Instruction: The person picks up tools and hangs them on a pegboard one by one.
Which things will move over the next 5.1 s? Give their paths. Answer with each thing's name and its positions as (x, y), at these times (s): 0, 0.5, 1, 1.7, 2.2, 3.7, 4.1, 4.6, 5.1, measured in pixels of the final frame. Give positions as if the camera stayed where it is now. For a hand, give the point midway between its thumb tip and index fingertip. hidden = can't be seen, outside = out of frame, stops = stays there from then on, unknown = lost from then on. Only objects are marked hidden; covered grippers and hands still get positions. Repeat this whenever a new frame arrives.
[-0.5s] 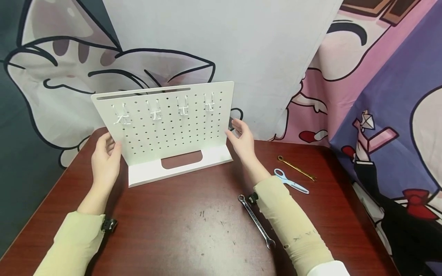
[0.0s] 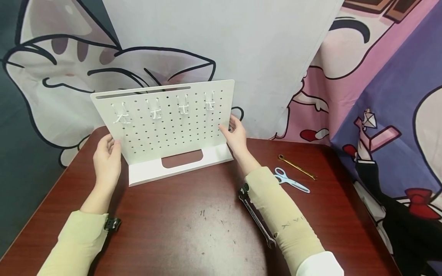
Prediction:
white pegboard stand: (173, 130) (173, 130) (185, 130) (210, 128) (214, 130) stops
left hand: (111, 136) (112, 134) (127, 132) (157, 125) (161, 125) (174, 86) (176, 91) stops
right hand: (224, 119) (223, 119) (235, 122) (260, 129) (266, 135) (266, 136) (265, 136) (271, 137) (287, 141)

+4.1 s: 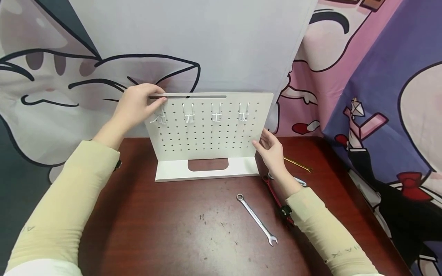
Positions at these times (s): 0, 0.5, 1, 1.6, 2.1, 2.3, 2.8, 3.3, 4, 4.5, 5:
gold wrench: (294, 162) (294, 162) (294, 162) (294, 162) (294, 162) (289, 160) (290, 160) (290, 161) (289, 164) (289, 160) (289, 153)
right hand: (257, 134) (263, 135) (279, 138) (289, 152) (288, 157) (287, 158) (287, 159) (288, 160) (287, 161) (286, 158) (285, 146)

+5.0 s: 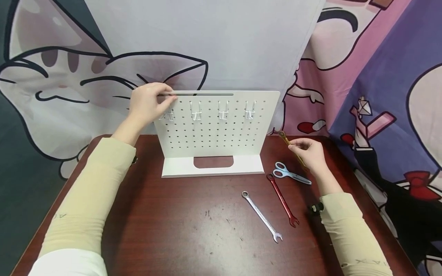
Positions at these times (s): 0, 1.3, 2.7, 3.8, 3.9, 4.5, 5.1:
gold wrench: (294, 151) (260, 138) (245, 129) stops
right hand: (290, 145) (258, 133) (248, 126) (267, 142) (269, 146) (283, 161) (293, 172)

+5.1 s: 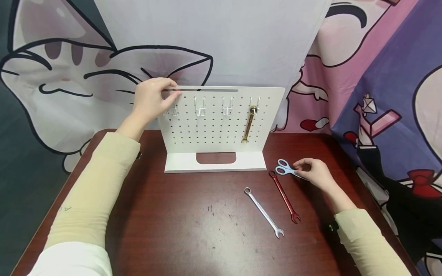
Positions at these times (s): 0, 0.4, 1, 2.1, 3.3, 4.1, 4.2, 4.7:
light blue scissors: (292, 171) (292, 171) (291, 171) (288, 164) (256, 146) (239, 127) (237, 126) (234, 122)
right hand: (295, 170) (296, 172) (296, 174) (291, 168) (258, 151) (240, 132) (238, 131) (234, 127)

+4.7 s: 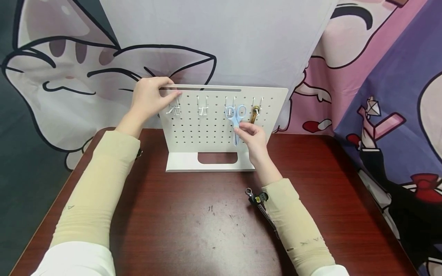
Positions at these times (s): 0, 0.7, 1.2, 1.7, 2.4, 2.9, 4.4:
right hand: (237, 127) (231, 126) (233, 132) (250, 149) (273, 174) (281, 184) (282, 188)

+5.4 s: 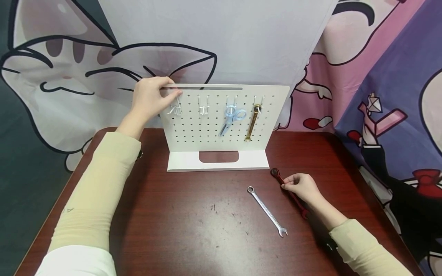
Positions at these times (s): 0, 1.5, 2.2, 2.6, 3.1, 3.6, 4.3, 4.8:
red wrench: (290, 192) (251, 169) (227, 158) (217, 147) (210, 139) (210, 135) (206, 132) (204, 127)
right hand: (283, 187) (247, 165) (222, 152) (212, 142) (206, 132) (206, 128) stops

